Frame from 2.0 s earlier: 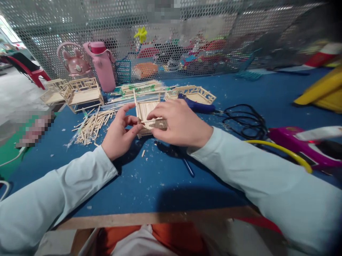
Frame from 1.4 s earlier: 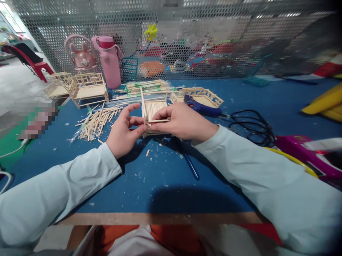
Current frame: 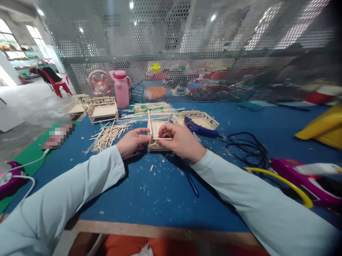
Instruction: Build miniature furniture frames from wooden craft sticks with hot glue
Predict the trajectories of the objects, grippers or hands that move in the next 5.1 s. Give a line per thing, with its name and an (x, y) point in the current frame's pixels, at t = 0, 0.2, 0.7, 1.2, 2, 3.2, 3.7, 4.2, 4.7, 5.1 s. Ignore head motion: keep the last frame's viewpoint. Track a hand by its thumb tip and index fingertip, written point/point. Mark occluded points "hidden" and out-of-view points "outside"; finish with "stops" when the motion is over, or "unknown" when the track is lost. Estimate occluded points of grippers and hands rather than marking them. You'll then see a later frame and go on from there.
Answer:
miniature wooden stick furniture frame: (159, 133) (160, 133) (160, 134) (160, 134) (158, 135) (160, 146) (152, 138) (160, 136) (153, 136) (149, 129)
left hand: (154, 138)/(151, 131) (157, 138)/(151, 131) (138, 129)/(131, 127) (147, 144)/(144, 142) (152, 144)/(153, 138) (154, 135)/(154, 134) (167, 120)/(166, 122) (183, 112)/(185, 105) (166, 150)/(163, 157) (164, 132)/(165, 142)
right hand: (157, 140)/(160, 138) (158, 141)/(159, 138) (165, 136)/(163, 135) (161, 147)/(158, 152) (166, 125)/(160, 126) (181, 150)/(183, 153) (193, 129)/(192, 122) (172, 148)/(171, 146) (163, 155)/(162, 151) (166, 144)/(162, 141)

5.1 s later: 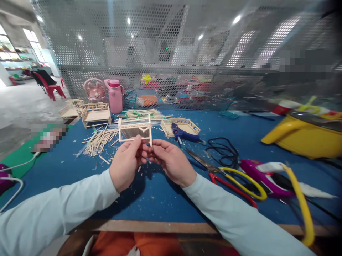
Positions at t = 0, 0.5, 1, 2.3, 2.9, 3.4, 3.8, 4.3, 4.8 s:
miniature wooden stick furniture frame: (136, 132) (134, 135) (133, 136) (129, 139) (129, 142) stops
left hand: (148, 134)/(149, 143) (142, 141)/(143, 147) (141, 143)/(144, 142) (145, 148)/(143, 150) (147, 149)/(145, 152) (146, 152)/(146, 152) (147, 156)/(146, 152) (144, 152)/(144, 153) (146, 151)/(146, 153)
right hand: (151, 145)/(149, 143) (143, 149)/(143, 149) (143, 147)/(143, 144) (140, 153)/(140, 153) (141, 150)/(144, 149) (141, 150)/(144, 150) (140, 149)/(144, 150) (141, 151)/(139, 149) (140, 154)/(139, 151)

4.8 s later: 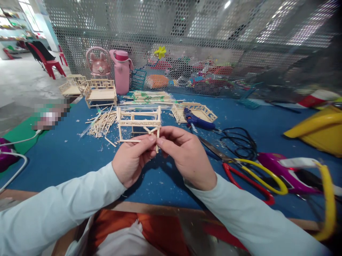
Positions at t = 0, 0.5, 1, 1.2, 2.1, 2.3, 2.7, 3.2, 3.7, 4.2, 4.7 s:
miniature wooden stick furniture frame: (139, 125) (140, 125) (141, 125) (144, 118) (149, 113) stops
scissors with red and yellow handles: (231, 162) (231, 162) (231, 162) (231, 162) (231, 162) (231, 162) (231, 162) (232, 161) (254, 168) (189, 126) (189, 125)
short wooden stick piece: hidden hidden hidden (153, 140) (157, 143) (157, 143) (161, 146) (159, 143) (166, 141) (164, 142) hidden
left hand: (163, 135)/(161, 137) (165, 139)/(160, 141) (168, 143)/(162, 143) (166, 142)/(157, 144) (170, 148)/(161, 141) (169, 149)/(161, 140) (169, 145)/(162, 149) (170, 143)/(160, 154) (175, 142)/(163, 152) (164, 144)/(160, 152) (181, 168)/(160, 167)
right hand: (155, 138)/(153, 135) (156, 137)/(156, 133) (157, 137)/(157, 135) (159, 124)/(159, 128) (208, 157)/(212, 164) (228, 162)/(232, 158) (175, 159)/(185, 166) (238, 170)/(235, 155) (246, 181)/(235, 159) (163, 137)/(167, 123) (167, 131)/(172, 120)

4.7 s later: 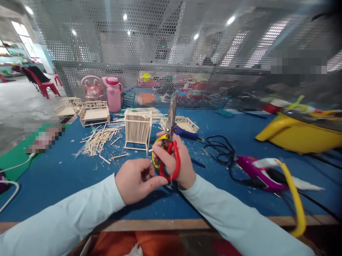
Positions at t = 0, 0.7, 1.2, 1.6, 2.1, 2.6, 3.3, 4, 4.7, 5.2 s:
scissors with red and yellow handles: (168, 141) (187, 136) (179, 142) (168, 148) (167, 150) (166, 148) hidden hidden hidden hidden
short wooden stick piece: hidden hidden hidden (152, 156) (148, 156) (146, 149) (142, 145) (143, 147) (145, 150) (145, 150)
left hand: (168, 178)/(151, 179) (120, 149)/(120, 151) (118, 127)/(117, 126) (152, 157)/(150, 168) (149, 155)/(147, 164) (148, 149)/(146, 154) (142, 146)/(139, 159) (142, 149)/(143, 158) (144, 150)/(144, 161) (145, 150)/(143, 162)
right hand: (153, 146)/(158, 136) (170, 134)/(176, 127) (160, 145)/(164, 135) (152, 151)/(156, 142) (153, 153)/(154, 148) (150, 154)/(153, 146) (157, 180)/(138, 159) (159, 189)/(135, 150) (165, 194)/(133, 150) (164, 195)/(134, 151)

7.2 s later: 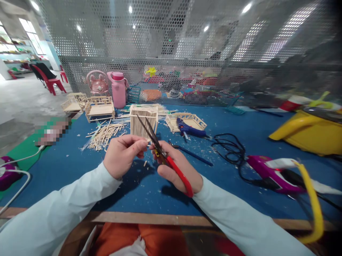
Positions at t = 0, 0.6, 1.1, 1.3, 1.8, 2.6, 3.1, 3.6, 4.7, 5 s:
miniature wooden stick furniture frame: (144, 123) (144, 123) (144, 123) (144, 123) (144, 123) (144, 123) (144, 123) (144, 123) (139, 127) (136, 135)
scissors with red and yellow handles: (161, 154) (159, 156) (158, 157) (159, 158) (160, 154) (159, 158) (213, 162) (213, 165) stops
short wooden stick piece: (149, 143) (148, 141) (150, 141) (150, 142) (149, 143) (149, 143) (147, 141) (157, 157) hidden hidden
left hand: (152, 140)/(147, 146) (149, 141)/(147, 145) (148, 143)/(148, 146) (148, 144)/(149, 146) (149, 144)/(149, 143) (149, 145)/(149, 145) (146, 142)/(146, 143) (157, 156)/(156, 158) (135, 125)/(139, 130) (144, 142)/(140, 144)
right hand: (157, 170)/(148, 150) (161, 176)/(141, 147) (159, 180)/(141, 143) (162, 177)/(140, 149) (162, 163)/(144, 149) (157, 165)/(149, 166) (206, 174)/(210, 159) (213, 166)/(207, 151) (173, 129)/(170, 124) (169, 142)/(167, 143)

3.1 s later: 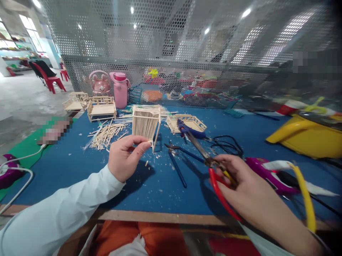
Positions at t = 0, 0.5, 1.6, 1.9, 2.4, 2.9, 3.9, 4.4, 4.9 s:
miniature wooden stick furniture frame: (146, 126) (146, 126) (142, 129) (140, 136) (133, 153) (134, 154) (133, 152) (143, 139) (155, 135)
short wooden stick piece: (150, 142) (159, 158) hidden hidden hidden hidden hidden hidden hidden
left hand: (149, 143)/(149, 143) (159, 157)/(158, 159) (137, 126)/(142, 131) (147, 143)/(143, 145) (146, 167)/(144, 161) (148, 167)/(149, 165) (148, 162)/(148, 167) (157, 153)/(153, 162) (161, 148)/(156, 158)
right hand: (206, 175)/(210, 160) (213, 168)/(207, 153) (175, 131)/(172, 126) (172, 143)/(170, 144) (153, 166)/(150, 169) (153, 166)/(150, 175) (147, 180)/(153, 166) (154, 144)/(151, 136) (161, 144)/(161, 137)

